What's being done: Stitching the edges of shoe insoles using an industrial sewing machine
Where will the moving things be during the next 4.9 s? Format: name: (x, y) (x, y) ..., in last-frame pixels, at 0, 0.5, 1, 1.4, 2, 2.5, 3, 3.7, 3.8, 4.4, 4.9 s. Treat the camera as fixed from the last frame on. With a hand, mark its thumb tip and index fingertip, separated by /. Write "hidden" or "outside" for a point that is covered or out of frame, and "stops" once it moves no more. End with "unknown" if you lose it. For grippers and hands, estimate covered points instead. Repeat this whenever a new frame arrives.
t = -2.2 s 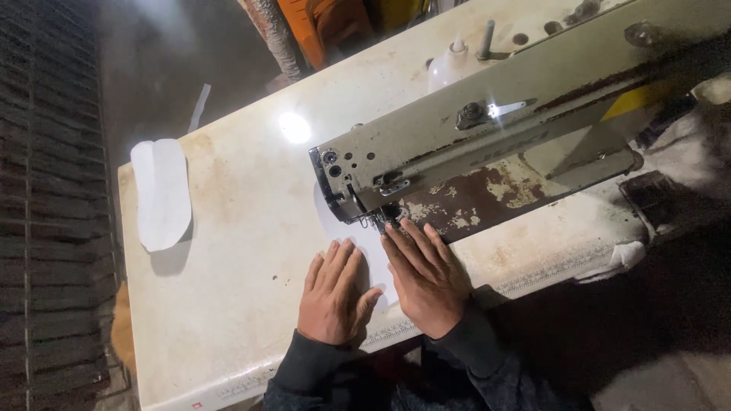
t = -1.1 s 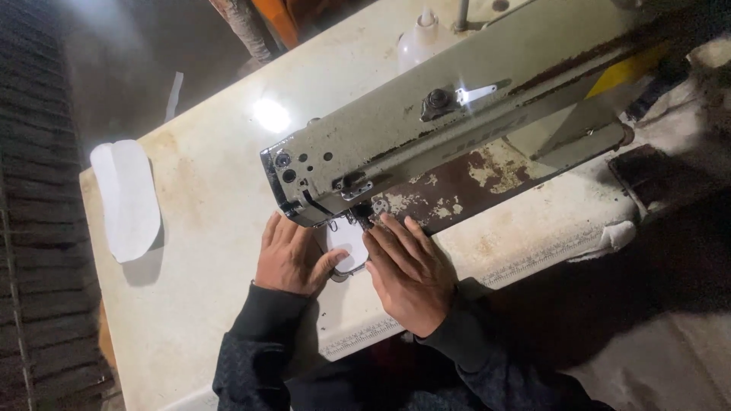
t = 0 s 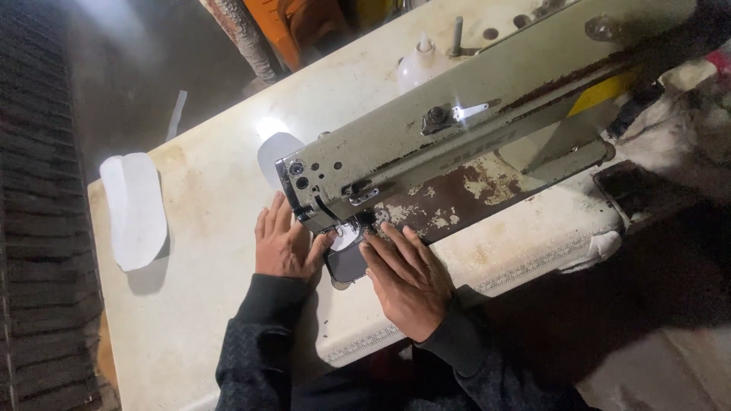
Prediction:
white shoe insole: (281, 160) (281, 245) (343, 284) (352, 280) (349, 267) (345, 253) (343, 246) (345, 242) (344, 242) (332, 236) (288, 210)
left hand: (330, 236)/(308, 205) (336, 273)/(309, 234) (398, 349)/(372, 312) (370, 346)/(365, 309) (355, 333)/(343, 288) (351, 321)/(338, 273) (349, 303)/(335, 258) (345, 283)/(329, 239) (343, 281)/(326, 236) (343, 255)/(323, 204) (342, 255)/(321, 233)
right hand: (371, 272)/(361, 243) (371, 275)/(361, 247) (368, 278)/(367, 249) (371, 280)/(365, 252) (371, 279)/(363, 255) (370, 277)/(365, 253) (367, 278)/(364, 252) (365, 279)/(365, 253) (365, 279)/(364, 252) (359, 284)/(360, 246) (359, 284)/(360, 248)

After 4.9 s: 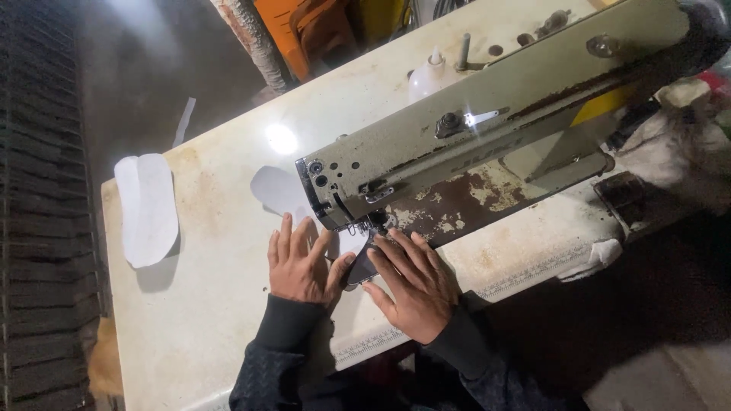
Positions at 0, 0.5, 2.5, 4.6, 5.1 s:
white shoe insole: (299, 210) (300, 249) (337, 245) (312, 146) (312, 146)
white shoe insole: hidden hidden hidden (315, 384) (381, 327)
left hand: (349, 256)/(329, 234) (349, 276)/(329, 249) unknown
right hand: (365, 285)/(368, 248) (366, 285)/(372, 247) (365, 302)/(358, 275) (365, 323)/(356, 292) (385, 303)/(371, 283)

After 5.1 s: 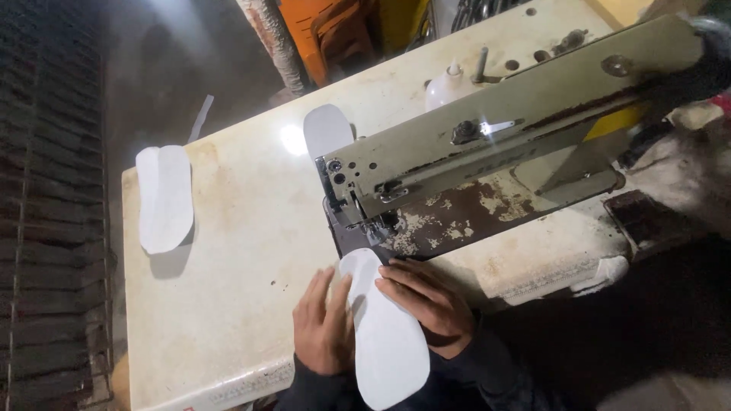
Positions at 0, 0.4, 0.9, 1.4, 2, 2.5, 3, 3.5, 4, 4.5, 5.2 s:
white shoe insole: (329, 143) (329, 143) (329, 143) (332, 142) (226, 157) (174, 183) stops
white shoe insole: (384, 325) (372, 309) (373, 298) (374, 298) (372, 291) (367, 272) (366, 269) (368, 250) (366, 243) (362, 238) (321, 198)
left hand: (351, 303)/(348, 281) (375, 298)/(359, 258) (358, 273)/(358, 249) (341, 235)/(337, 199) (194, 200)/(198, 177) (304, 281)/(291, 252) (372, 312)/(354, 269) (364, 300)/(348, 259) (359, 284)/(345, 234) (355, 267)/(345, 221) (355, 252)/(339, 222)
right hand: (389, 303)/(376, 282) (397, 286)/(378, 272) (386, 286)/(378, 257) (378, 321)/(371, 274) (402, 310)/(375, 275) (369, 334)/(370, 262) (381, 304)/(371, 267) (388, 288)/(387, 259) (387, 291)/(388, 264) (381, 294)/(381, 257) (365, 293)/(374, 251)

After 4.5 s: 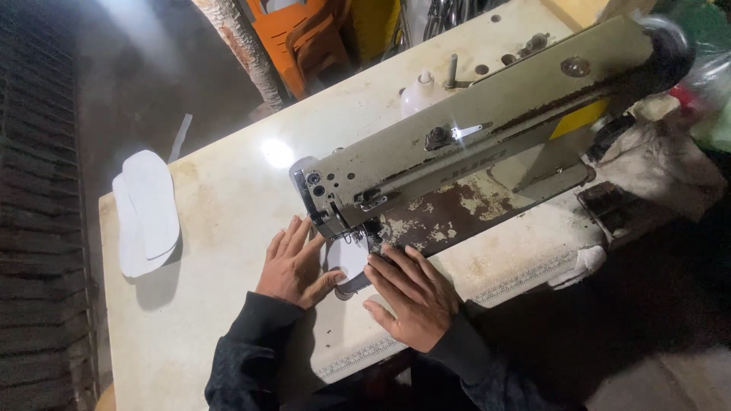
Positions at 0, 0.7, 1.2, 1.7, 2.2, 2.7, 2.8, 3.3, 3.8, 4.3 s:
white shoe insole: (345, 248) (302, 211) (291, 235) (299, 273) (337, 284) (347, 278) (345, 273) (341, 259) (346, 249) (348, 246)
left hand: (340, 278)/(328, 232) (340, 262)/(322, 234) (342, 273)/(319, 239) (349, 295)/(327, 258) (350, 324)/(343, 287) (370, 327)/(353, 293) (370, 325)/(352, 291) (364, 310)/(345, 269) (356, 289)/(330, 245) (345, 266)/(327, 232)
right hand: (367, 303)/(365, 266) (352, 303)/(358, 260) (352, 300)/(355, 263) (353, 300)/(356, 263) (360, 294)/(359, 265) (366, 292)/(363, 262) (367, 293)/(363, 262) (374, 289)/(367, 262) (370, 289)/(370, 259) (369, 292)/(370, 261)

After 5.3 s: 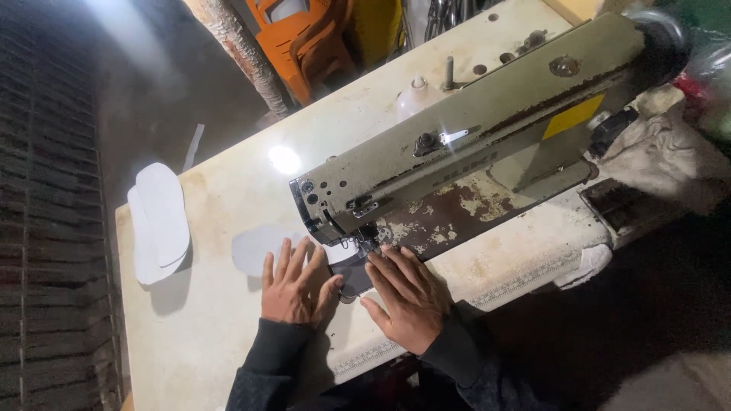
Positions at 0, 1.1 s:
white shoe insole: (295, 248) (334, 327)
left hand: (339, 281)/(322, 246) (320, 359)/(330, 321)
right hand: (361, 301)/(366, 263) (359, 350)/(341, 344)

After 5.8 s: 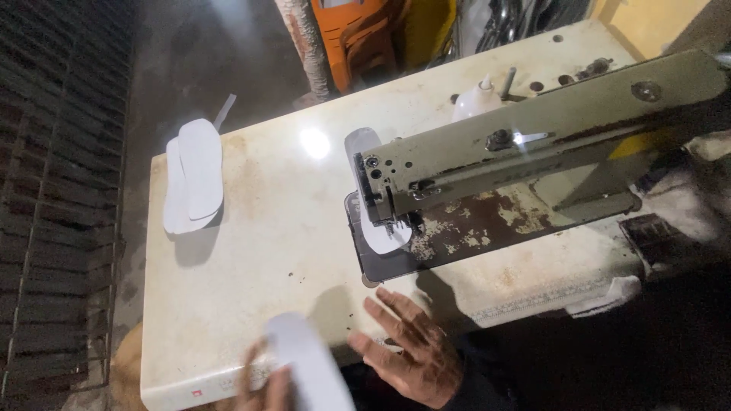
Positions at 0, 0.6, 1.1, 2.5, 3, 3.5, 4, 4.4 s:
white shoe insole: (368, 192) (368, 192) (368, 192) (266, 132) (210, 161) stops
white shoe insole: (311, 371) (392, 325) (396, 298) (392, 272) (383, 255) (386, 245) (388, 240) (387, 237)
left hand: (284, 370)/(264, 345) (379, 323)/(381, 296) (382, 291)/(386, 273) (228, 174)/(235, 163) (317, 258)/(311, 231) (381, 276)/(372, 235) (380, 265)/(372, 219) (377, 254)/(370, 225)
right hand: (362, 350)/(351, 338) (432, 314)/(396, 291) (427, 286)/(405, 265) (415, 306)/(394, 279) (390, 318)/(387, 269) (386, 302)/(401, 248) (392, 284)/(408, 239) (394, 278)/(407, 235)

